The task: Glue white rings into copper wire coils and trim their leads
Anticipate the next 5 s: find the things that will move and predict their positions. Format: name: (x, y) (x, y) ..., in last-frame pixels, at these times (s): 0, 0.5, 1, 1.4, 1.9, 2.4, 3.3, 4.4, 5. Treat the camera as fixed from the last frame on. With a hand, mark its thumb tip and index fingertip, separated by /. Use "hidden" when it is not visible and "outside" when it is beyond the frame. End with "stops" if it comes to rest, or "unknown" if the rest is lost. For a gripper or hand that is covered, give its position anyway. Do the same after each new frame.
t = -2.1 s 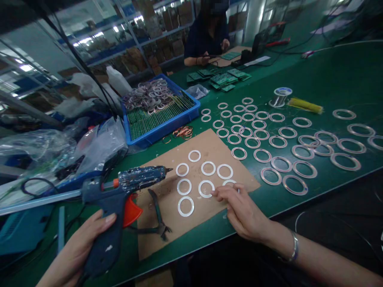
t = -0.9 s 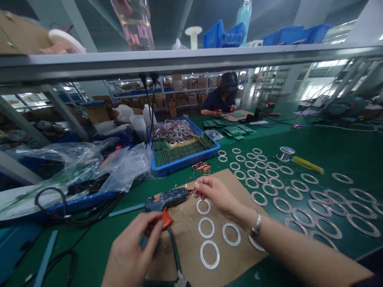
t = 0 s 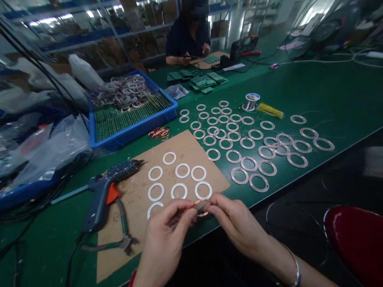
green-handled cutting pliers: (124, 239) (124, 239) (124, 239) (124, 239) (123, 217) (129, 210) (148, 189) (171, 192) (89, 200)
copper wire coil: (202, 209) (214, 190) (204, 191) stops
left hand: (194, 211)/(195, 209) (208, 192)/(207, 189) (200, 185)/(198, 188) (166, 196)/(164, 190) (116, 245)/(133, 221) unknown
right hand: (209, 206)/(207, 213) (215, 194)/(211, 188) (217, 189)/(221, 193) (222, 193)/(217, 188) (222, 198)/(212, 192) (222, 199)/(211, 192) (216, 196)/(214, 183) (216, 196)/(213, 193) (216, 193)/(212, 193)

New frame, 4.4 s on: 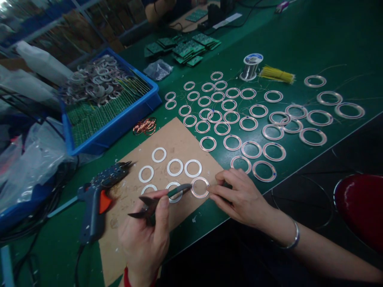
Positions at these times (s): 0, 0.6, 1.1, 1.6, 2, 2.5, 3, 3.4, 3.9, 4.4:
green-handled cutting pliers: (152, 208) (12, 260) outside outside outside (78, 108) outside (53, 171) (178, 161) (173, 158)
copper wire coil: hidden hidden hidden hidden (119, 120) (120, 117) (33, 95) (120, 148) (191, 170) (193, 171)
left hand: (163, 199)/(164, 192) (71, 221)/(77, 217) unknown
right hand: (213, 196)/(210, 191) (212, 194)/(209, 192) (136, 131)/(134, 129) (135, 127)/(139, 128) (115, 114)/(131, 119) (119, 101)/(131, 110) (136, 91)/(145, 105) (126, 143)/(131, 144) (203, 164)/(206, 164) (207, 168)/(205, 165)

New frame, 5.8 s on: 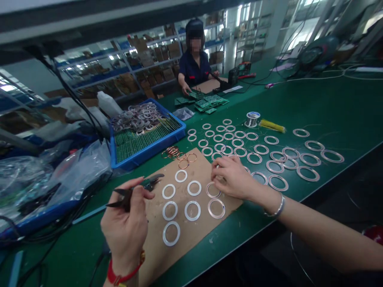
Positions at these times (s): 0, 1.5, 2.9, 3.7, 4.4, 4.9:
green-handled cutting pliers: (128, 197) (147, 139) (188, 178) (167, 185) (137, 186) (150, 181)
copper wire coil: hidden (165, 141) (195, 187) stops
copper wire coil: (191, 157) (191, 157) (191, 157) (191, 157) (191, 157) (183, 152)
left hand: (143, 186)/(140, 178) (158, 138)/(151, 134) (187, 181)/(188, 178) (175, 180)/(175, 182) (144, 177)/(143, 173) (160, 175)/(155, 172)
right hand: (214, 179)/(212, 180) (170, 139)/(172, 145) (202, 185)/(202, 184) (203, 186)/(203, 189) (192, 165)/(192, 165) (184, 147)/(186, 153)

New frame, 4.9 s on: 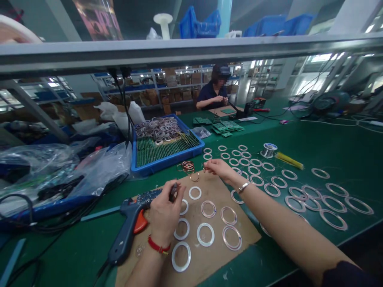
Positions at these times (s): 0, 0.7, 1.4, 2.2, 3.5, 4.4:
green-handled cutting pliers: (174, 191) (187, 163) (195, 187) (180, 175) (160, 176) (184, 221)
copper wire coil: (202, 169) (195, 164) (197, 193) stops
copper wire coil: (194, 177) (194, 177) (194, 177) (194, 177) (198, 178) (199, 222)
left hand: (185, 187)/(180, 184) (194, 166)/(191, 161) (191, 188)/(193, 188) (188, 174)/(184, 177) (169, 172)/(168, 173) (195, 223)/(192, 218)
right hand: (204, 164)/(204, 171) (198, 167)/(195, 165) (205, 189)/(208, 192) (206, 191)/(203, 193) (203, 180)/(202, 181) (203, 222)/(203, 232)

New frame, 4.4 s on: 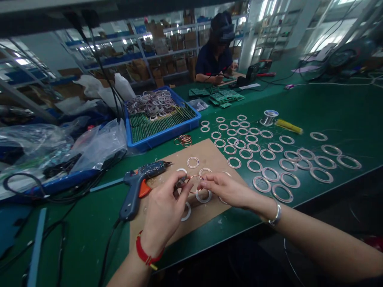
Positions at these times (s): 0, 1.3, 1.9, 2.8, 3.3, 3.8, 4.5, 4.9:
green-handled cutting pliers: (180, 183) (176, 185) (181, 187) (143, 193) (125, 228) (137, 219) (151, 209) (143, 222)
copper wire coil: (195, 183) (206, 195) stops
copper wire coil: hidden hidden hidden hidden (184, 139) (184, 128) (177, 187) (174, 199)
left hand: (191, 184)/(188, 180) (187, 180)/(183, 178) (190, 184)/(188, 185) (164, 182)/(163, 184) (141, 213)/(140, 208) unknown
right hand: (199, 183)/(199, 192) (218, 200)/(211, 196) (218, 198)/(210, 195) (217, 199)/(216, 198) (185, 138)/(185, 137) (186, 124)/(187, 128) (184, 185)/(181, 183) (182, 202)/(179, 200)

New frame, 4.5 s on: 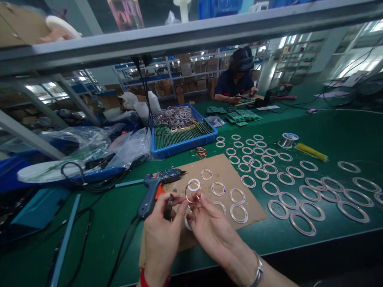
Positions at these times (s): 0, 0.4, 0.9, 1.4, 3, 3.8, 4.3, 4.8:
green-handled cutting pliers: (169, 209) (161, 219) (175, 224) (172, 237) (163, 217) (122, 238) (114, 232) (104, 225)
copper wire coil: (193, 194) (189, 204) (187, 226) (190, 233) (193, 219) (195, 229) stops
copper wire coil: hidden (194, 154) (194, 154) (194, 154) (194, 154) (194, 154) (189, 153) (185, 152)
left hand: (186, 202)/(176, 197) (181, 212)/(171, 206) (182, 226)/(180, 217) (183, 230)/(182, 225) (173, 212)/(174, 213) (139, 225)/(138, 221) unknown
right hand: (200, 193)/(197, 191) (197, 208)/(194, 207) (195, 221)/(189, 216) (193, 227)/(183, 240) (206, 229)/(201, 224) (198, 230)/(200, 228) (191, 155)/(191, 155) (187, 151)/(187, 154)

